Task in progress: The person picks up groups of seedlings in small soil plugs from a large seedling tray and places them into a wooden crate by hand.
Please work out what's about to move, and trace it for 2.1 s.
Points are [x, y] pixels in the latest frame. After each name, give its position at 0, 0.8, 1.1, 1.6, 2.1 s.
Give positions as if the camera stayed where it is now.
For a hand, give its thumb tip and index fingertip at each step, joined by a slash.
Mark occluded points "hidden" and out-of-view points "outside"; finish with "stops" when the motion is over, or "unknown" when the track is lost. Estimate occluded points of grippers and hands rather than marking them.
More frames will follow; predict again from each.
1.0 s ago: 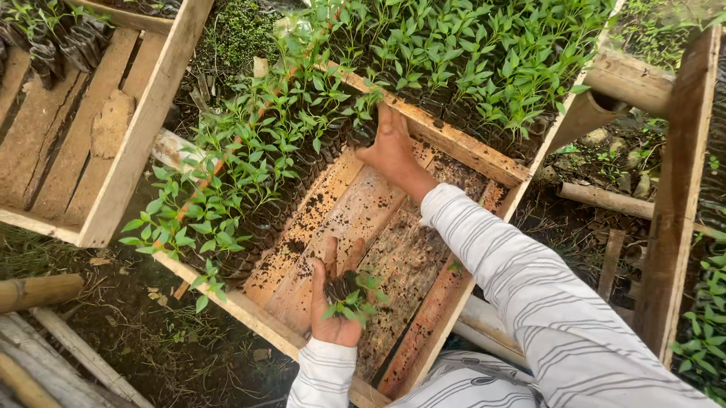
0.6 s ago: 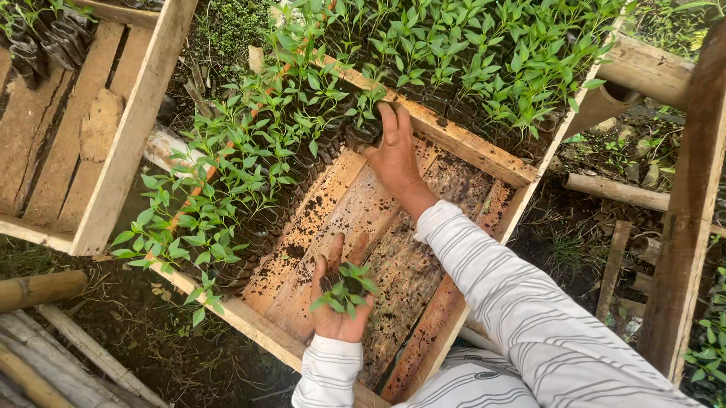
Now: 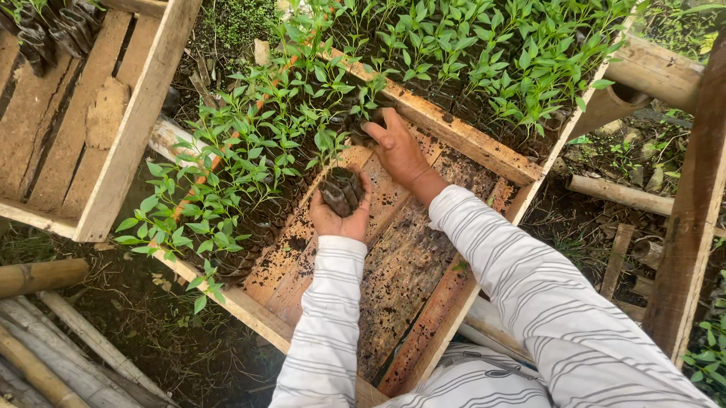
bunch of seedlings in dark soil plugs: [361, 121] [376, 97] stops
bunch of seedlings in dark soil plugs: [340, 187] [344, 158] [348, 139] [355, 134] [351, 128]
left hand: [323, 181]/[335, 170] [311, 174]/[319, 166] [321, 162]/[334, 152] [332, 135]/[336, 136] [326, 137]/[327, 138]
right hand: [370, 139]/[362, 130] [346, 177]/[355, 145] [346, 160]/[362, 125] [389, 123]/[397, 104] [376, 111]/[379, 94]

